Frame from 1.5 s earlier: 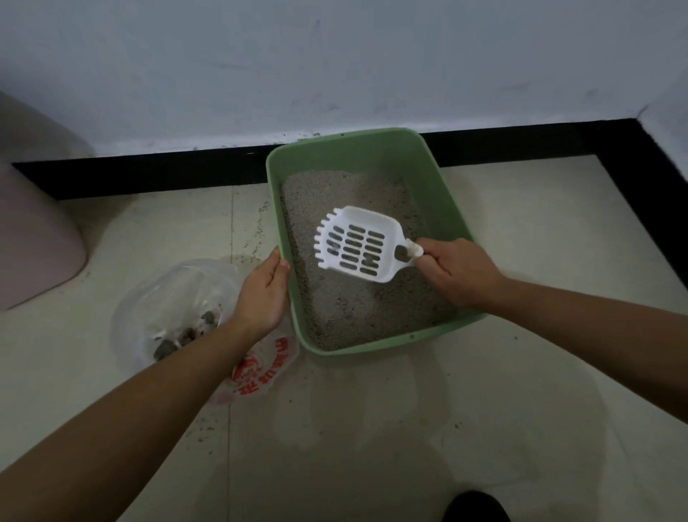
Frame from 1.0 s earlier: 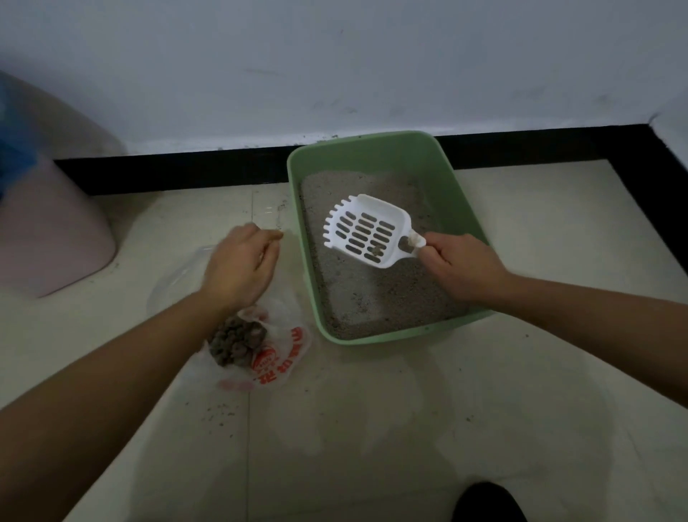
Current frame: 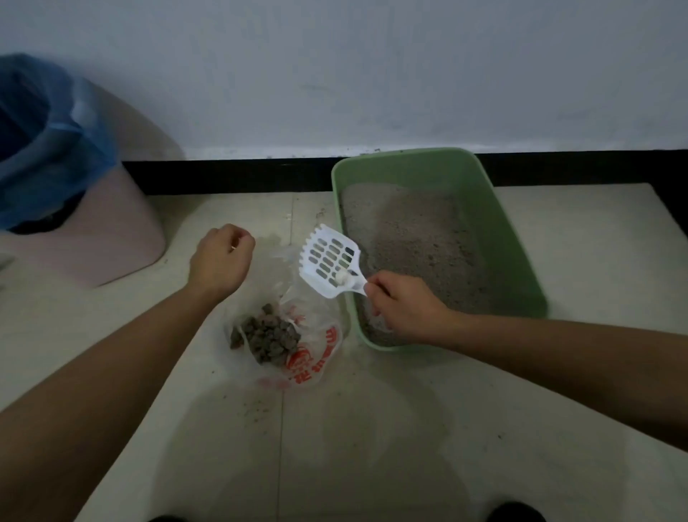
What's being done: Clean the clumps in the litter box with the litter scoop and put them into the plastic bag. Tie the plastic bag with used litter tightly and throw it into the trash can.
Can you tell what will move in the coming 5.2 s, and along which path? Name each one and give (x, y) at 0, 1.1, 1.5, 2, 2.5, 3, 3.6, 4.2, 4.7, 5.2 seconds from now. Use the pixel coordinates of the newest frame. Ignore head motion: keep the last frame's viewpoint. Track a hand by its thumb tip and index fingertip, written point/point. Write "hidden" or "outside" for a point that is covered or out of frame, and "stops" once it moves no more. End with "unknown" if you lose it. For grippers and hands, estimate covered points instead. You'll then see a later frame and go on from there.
white litter scoop: (335, 266) (558, 287) (539, 292) stops
clear plastic bag with red print: (279, 323) (279, 323) (279, 323) (266, 328) (236, 286) (238, 259) (243, 255) (277, 304) (266, 298) (274, 289)
left hand: (248, 235)/(248, 238) (411, 266)/(402, 263) (257, 247)/(257, 256) (254, 344)/(237, 340) (172, 224)/(177, 228) (186, 195)/(166, 181) (235, 204)/(204, 156) (252, 240)/(258, 215) (216, 210)/(227, 212) (249, 230)/(265, 235)
right hand: (366, 281)/(368, 296) (559, 294)/(575, 276) (372, 221)/(360, 195) (309, 324)/(294, 315) (284, 159)/(269, 192) (306, 194)/(310, 159) (245, 256)/(316, 193) (283, 229)/(298, 260) (285, 247)/(292, 263) (300, 229)/(292, 248)

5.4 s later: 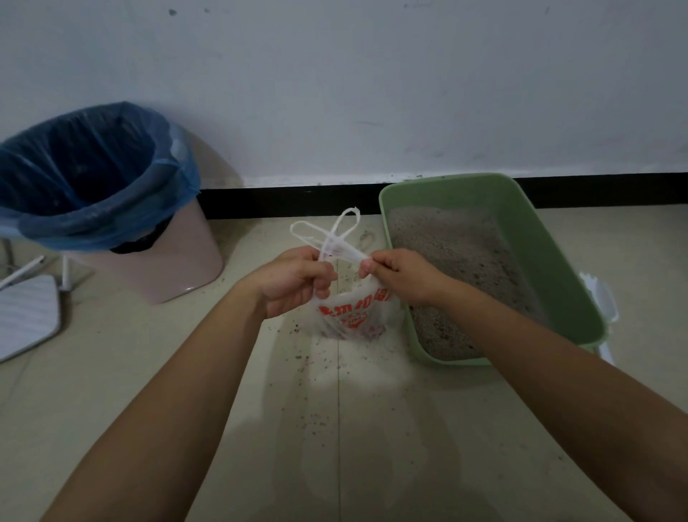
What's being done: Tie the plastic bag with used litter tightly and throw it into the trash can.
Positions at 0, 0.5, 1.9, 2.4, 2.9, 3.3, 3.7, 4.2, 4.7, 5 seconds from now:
clear plastic bag with red print: (353, 307) (357, 304) (344, 300) (353, 299) (347, 308) (351, 310) (357, 307) (336, 299) (315, 308) (313, 291)
left hand: (338, 274)/(348, 266) (342, 245)/(347, 261) (314, 239)/(321, 232) (318, 238)/(332, 233) (274, 275)/(291, 270) (261, 268)/(286, 283) (349, 295)/(339, 290) (290, 269)/(310, 277) (279, 304)/(296, 310) (283, 249)/(293, 259)
right hand: (362, 260)/(358, 277) (373, 219)/(369, 216) (368, 267)/(365, 279) (366, 216)/(351, 240) (423, 256)/(412, 261) (423, 221)/(418, 223) (393, 263)/(401, 280) (356, 252)/(353, 269) (362, 278)/(361, 290) (350, 257)/(344, 263)

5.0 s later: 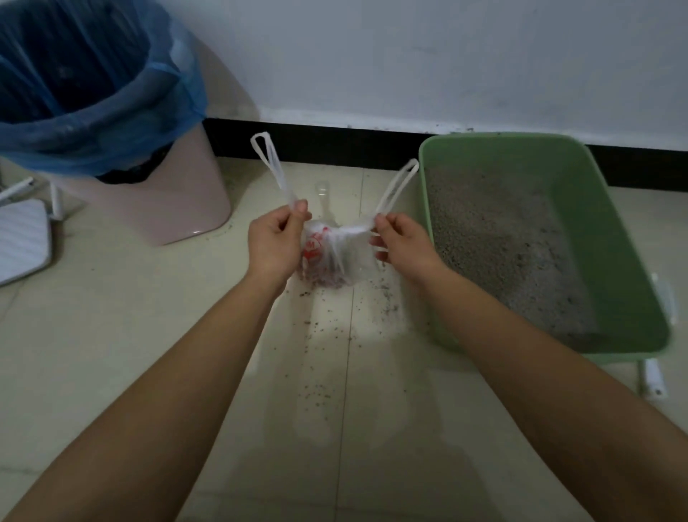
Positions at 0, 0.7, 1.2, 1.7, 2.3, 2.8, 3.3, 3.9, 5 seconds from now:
clear plastic bag with red print: (333, 254) (352, 276) (359, 275) (358, 274) (352, 271) (352, 282) (351, 283) (355, 291) (357, 291)
left hand: (303, 200)/(313, 213) (335, 246)/(348, 241) (344, 228)/(357, 240) (317, 215)/(329, 240) (349, 245)/(320, 242) (335, 257)/(312, 237) (327, 255)/(327, 251) (334, 252)/(323, 240) (331, 261)/(325, 255)
right hand: (379, 218)/(371, 225) (354, 240)/(349, 238) (369, 187)/(359, 204) (406, 203)/(388, 211) (373, 249)/(367, 252) (354, 262)/(342, 251) (354, 262)/(349, 257) (363, 277)/(353, 268) (349, 251)/(345, 239)

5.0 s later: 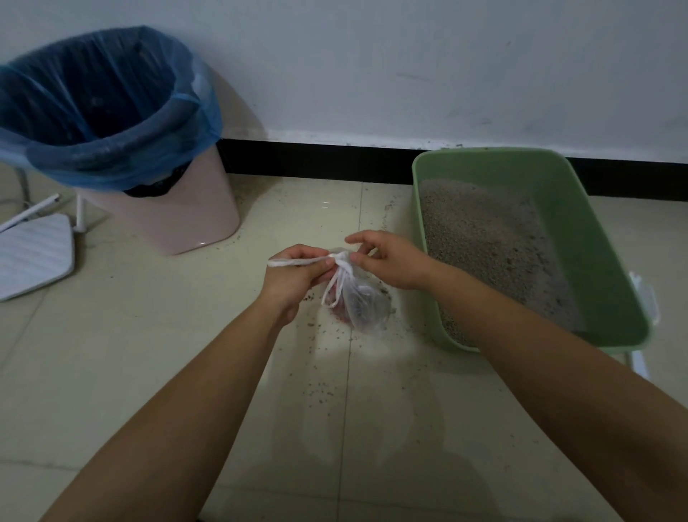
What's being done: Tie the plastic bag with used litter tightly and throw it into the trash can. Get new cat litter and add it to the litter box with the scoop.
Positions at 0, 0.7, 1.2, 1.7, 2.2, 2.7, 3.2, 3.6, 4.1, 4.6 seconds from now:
clear plastic bag with red print: (357, 295) (353, 296) (343, 260) (198, 7) (124, 125) outside hidden hidden hidden hidden
left hand: (332, 265)/(327, 259) (319, 284)/(319, 283) (295, 233)/(297, 232) (20, 57)/outside (51, 142)/outside (44, 128)/(27, 113) outside unknown
right hand: (348, 256)/(345, 245) (376, 265)/(372, 256) (346, 231)/(355, 234) outside (142, 105)/(145, 114) (224, 87)/(232, 57) outside unknown

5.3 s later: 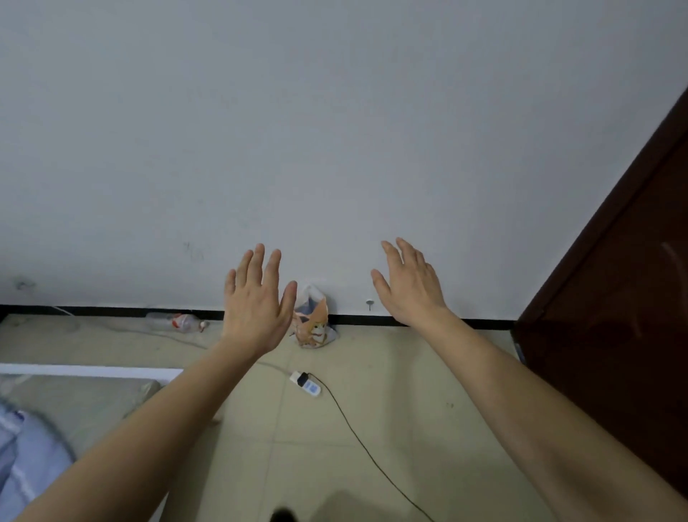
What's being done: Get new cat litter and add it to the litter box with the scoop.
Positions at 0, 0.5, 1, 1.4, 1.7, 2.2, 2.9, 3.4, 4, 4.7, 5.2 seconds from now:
orange and white cat litter bag: (313, 319) (313, 319) (313, 319) (311, 319) (315, 310) (334, 318) outside outside outside outside outside
left hand: (290, 281)/(271, 252) (267, 245)/(263, 237) (287, 294)/(281, 289) (291, 307)/(287, 312) (289, 297)/(286, 304) (309, 296)/(301, 306) outside/(361, 517) outside unknown
right hand: (377, 270)/(389, 240) (318, 252)/(327, 246) (313, 296)/(322, 297) (319, 319)/(321, 327) (328, 311)/(326, 320) (348, 323)/(341, 330) outside unknown

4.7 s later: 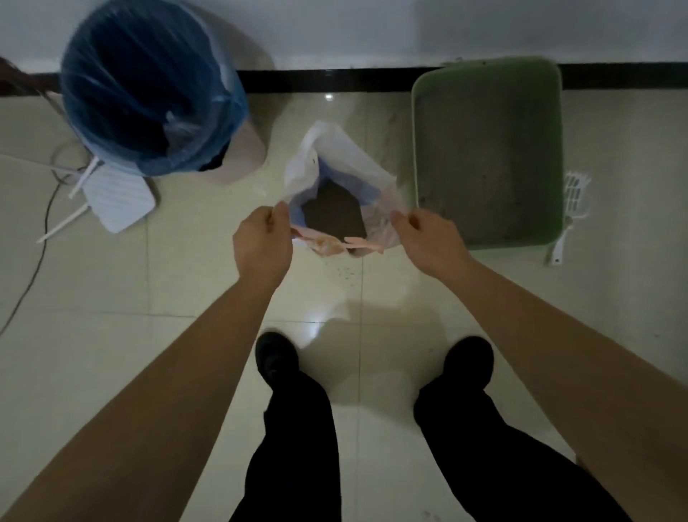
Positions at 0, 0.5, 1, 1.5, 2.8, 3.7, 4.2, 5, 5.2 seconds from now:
orange and white cat litter bag: (339, 199) (327, 197) (318, 195) (343, 165) (330, 202) (347, 189) (354, 182) (366, 149) (356, 142)
right hand: (395, 211)/(405, 237) (391, 191)/(382, 171) (360, 178)/(354, 198) (360, 106)/(410, 76) (349, 163)/(411, 137) (351, 129)/(386, 99) (384, 138)/(406, 156) (437, 106)/(440, 125) (455, 87)/(480, 81)

